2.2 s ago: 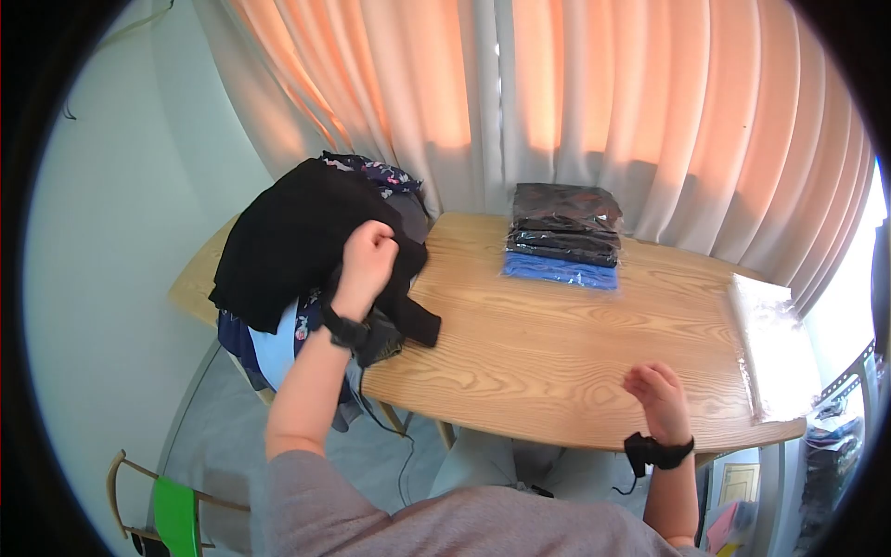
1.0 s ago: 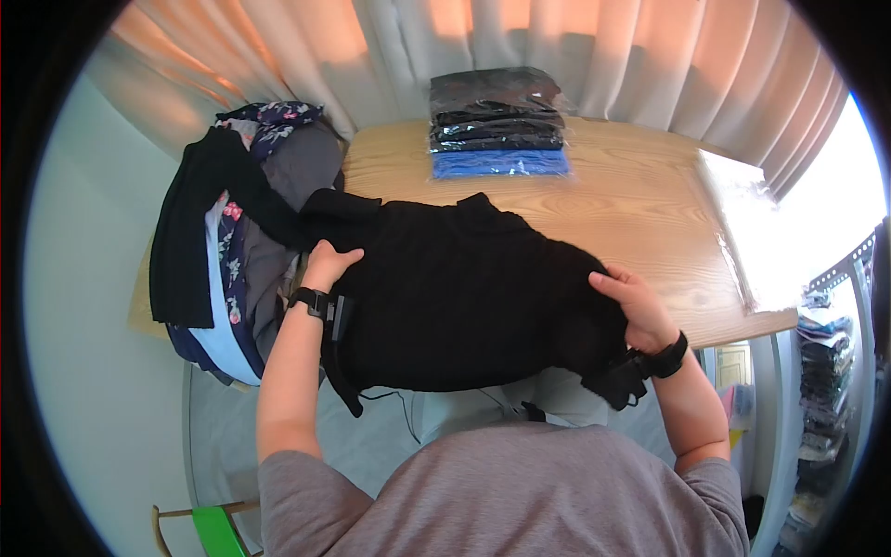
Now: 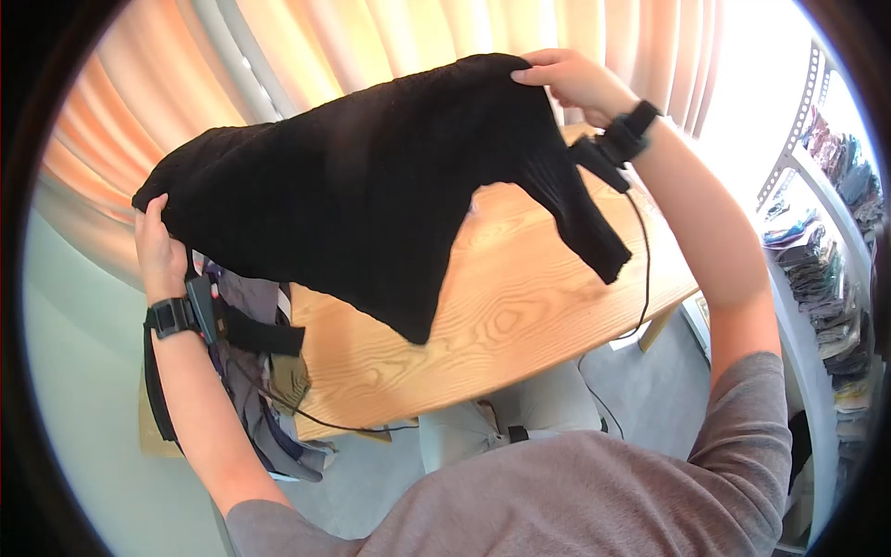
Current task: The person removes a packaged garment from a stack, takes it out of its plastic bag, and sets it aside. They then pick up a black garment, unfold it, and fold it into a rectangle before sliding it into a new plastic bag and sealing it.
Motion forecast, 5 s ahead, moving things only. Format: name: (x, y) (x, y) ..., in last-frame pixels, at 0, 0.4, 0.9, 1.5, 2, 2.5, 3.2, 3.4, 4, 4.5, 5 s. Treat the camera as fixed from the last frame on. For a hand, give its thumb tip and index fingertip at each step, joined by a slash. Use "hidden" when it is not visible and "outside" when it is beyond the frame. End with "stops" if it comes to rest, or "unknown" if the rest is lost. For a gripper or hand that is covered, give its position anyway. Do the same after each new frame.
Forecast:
black turtleneck sweater: (369, 188) (332, 199) (353, 314) (333, 304) (345, 252) (485, 285) (499, 305) (499, 305) (480, 308) (465, 317) (450, 316)
left hand: (165, 195)/(166, 185) (195, 216)/(190, 192) (251, 264)/(245, 225) (174, 296)/(163, 252) (140, 288)/(126, 254) (359, 186)/(364, 159) (403, 353)/(408, 327) (421, 416)/(418, 391) (435, 430)/(426, 415) (445, 412)/(445, 385) (375, 412)/(370, 401)
right hand: (515, 75)/(511, 71) (546, 79)/(534, 71) (567, 321)/(546, 319) (446, 278)/(428, 258) (561, 255)/(550, 201) (593, 201)/(581, 187) (637, 338)/(638, 332) (608, 367)/(611, 340) (614, 369)/(603, 364) (624, 326)/(599, 315) (591, 309)/(574, 301)

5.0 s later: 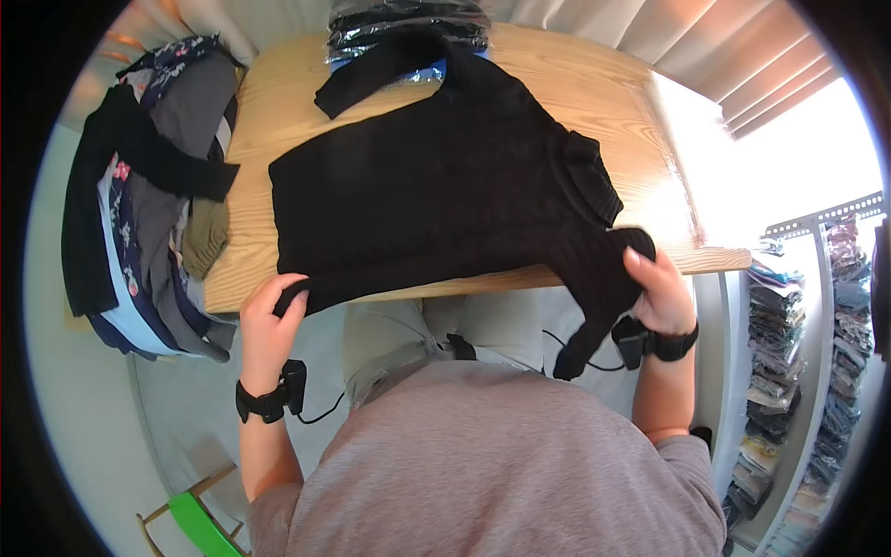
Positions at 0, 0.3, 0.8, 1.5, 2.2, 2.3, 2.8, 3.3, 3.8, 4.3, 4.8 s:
black turtleneck sweater: (439, 188) (432, 181) (464, 172) (484, 177) (482, 171) (477, 173) (462, 180) (429, 177) (432, 173) (457, 171) (448, 163)
left hand: (302, 295)/(299, 279) (302, 246)/(284, 240) (455, 224)/(456, 218) (491, 173)/(482, 146) (450, 162)/(450, 150) (467, 226)/(458, 200) (297, 187)/(338, 151) (266, 251)/(295, 228) (317, 298)/(325, 247) (349, 277)/(341, 225) (238, 165)/(244, 131)
right hand: (629, 251)/(603, 230) (547, 165)/(528, 161) (518, 233)/(532, 182) (601, 221)/(597, 210) (579, 226)/(593, 210) (578, 227)/(593, 208) (577, 232)/(589, 219) (582, 229)/(590, 214) (566, 232)/(566, 171) (492, 249)/(506, 193) (583, 73)/(568, 64)

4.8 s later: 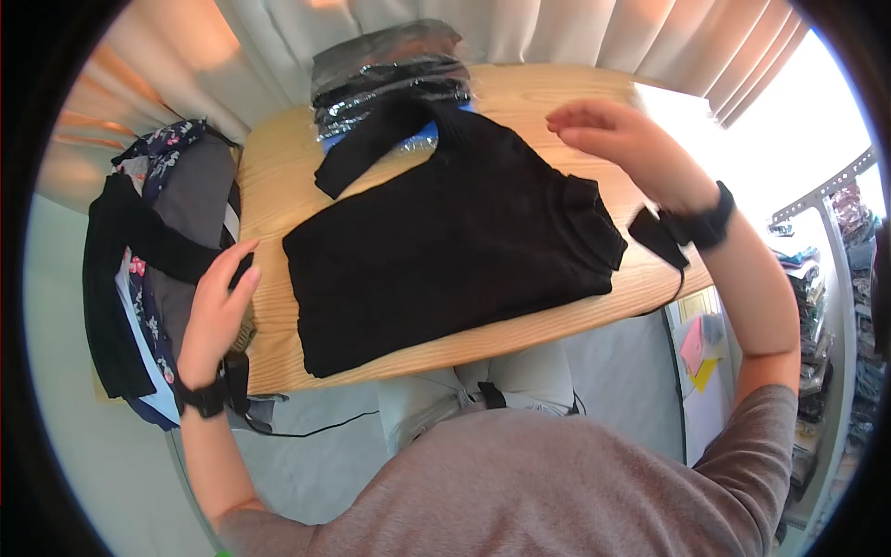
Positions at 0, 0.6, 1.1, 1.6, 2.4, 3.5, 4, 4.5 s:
black turtleneck sweater: (452, 251) (439, 245) (447, 274) (449, 272) (481, 260) (461, 269) stops
left hand: (254, 274)/(252, 237) (314, 232)/(318, 214) (308, 304)/(329, 290) (397, 174)/(416, 162) (411, 286)/(412, 259) (346, 296)/(343, 247) unknown
right hand: (567, 136)/(552, 122) (486, 134)/(484, 120) (563, 225)/(558, 213) (489, 213)/(479, 195) (574, 203)/(556, 190) (540, 186)/(536, 156) (474, 317)/(468, 255) (586, 220)/(601, 199)

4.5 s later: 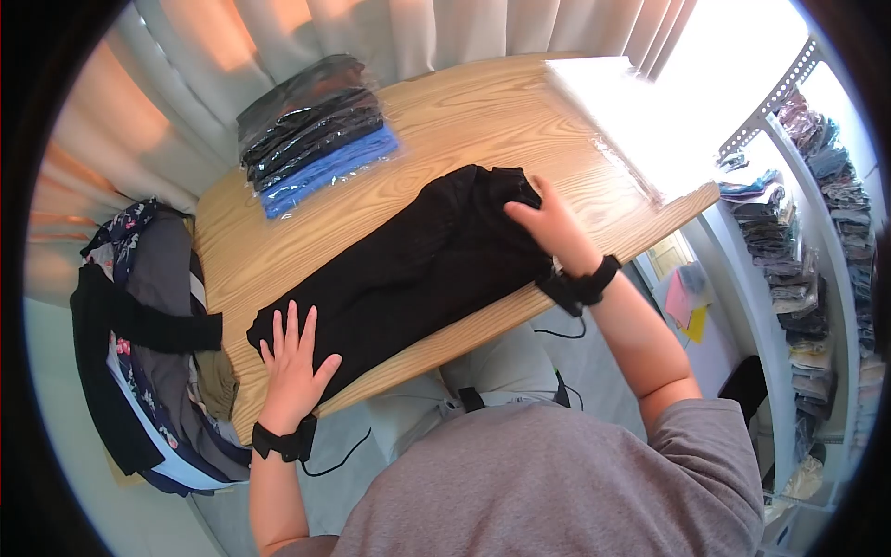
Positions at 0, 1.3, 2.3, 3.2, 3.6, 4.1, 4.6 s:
black turtleneck sweater: (404, 278) (388, 282) (384, 300) (392, 343) (388, 345) (388, 331) (385, 328)
left hand: (338, 361)/(312, 311) (337, 358)/(310, 312) (274, 332)/(280, 346) (287, 423)/(303, 428) (267, 432)/(289, 407) (318, 425)/(296, 414) (288, 392)/(265, 395)
right hand: (503, 206)/(520, 182) (481, 236)/(463, 189) (391, 343)/(373, 287) (446, 367)/(392, 342) (420, 380)/(383, 338) (415, 372)/(380, 325) (414, 383)/(381, 327)

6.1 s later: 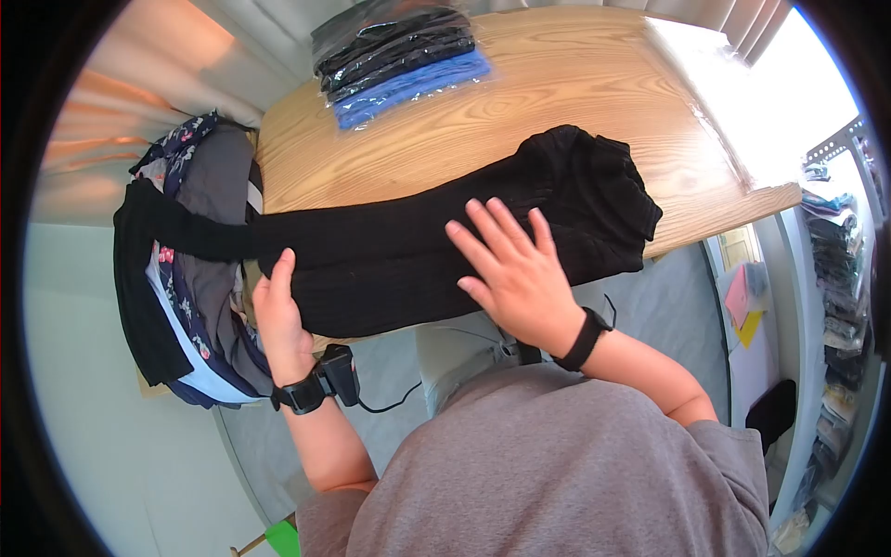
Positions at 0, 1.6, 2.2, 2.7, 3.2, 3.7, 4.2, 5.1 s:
black turtleneck sweater: (459, 251) (526, 209) (532, 211) (544, 231) (540, 221) stops
clear plastic bag: (717, 97) (717, 97) (717, 97) (717, 97) (724, 91) (721, 93) (729, 93) (492, 175)
left hand: (285, 252)/(296, 247) (534, 255)/(539, 199) (536, 273)/(556, 213) (538, 288)/(565, 219) (538, 290)/(561, 220) (543, 295)/(559, 220) (543, 295)/(557, 221) (549, 276)/(553, 213)
right hand: (466, 282)/(460, 227) (576, 282)/(557, 267) (642, 247)/(636, 230) (581, 190)/(546, 148) (706, 138)/(712, 114) (747, 160)/(750, 162) (741, 110)/(740, 106) (454, 90)/(435, 80)

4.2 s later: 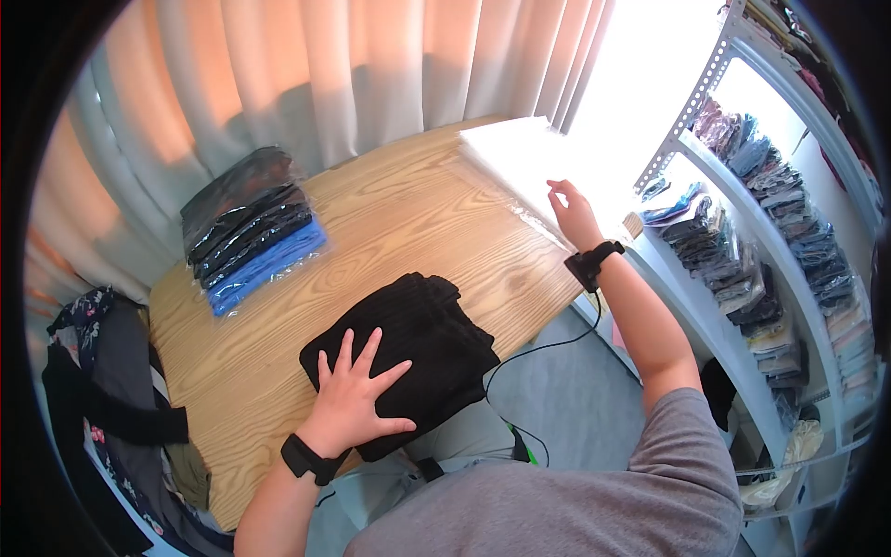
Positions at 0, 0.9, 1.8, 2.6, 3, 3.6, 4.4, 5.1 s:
black turtleneck sweater: (401, 359) (401, 359) (401, 359) (490, 316) (497, 313) (504, 322) (530, 315) (555, 312)
clear plastic bag: (543, 174) (334, 358) (404, 329) (399, 300) (404, 295) (416, 291) (425, 309) (425, 309)
left hand: (411, 432)/(403, 370) (409, 417)/(397, 366) (480, 389)/(463, 341) (455, 342)/(452, 303) (467, 328)/(449, 296) (491, 322)/(460, 291) (539, 382)/(554, 337) (540, 427)/(556, 377)
right hand: (549, 194)/(548, 189) (280, 324)/(269, 308) (519, 359)/(510, 347) (525, 343)/(551, 289) (538, 340)/(544, 286) (542, 347)/(533, 308) (558, 326)/(537, 315) (571, 335)/(550, 331)

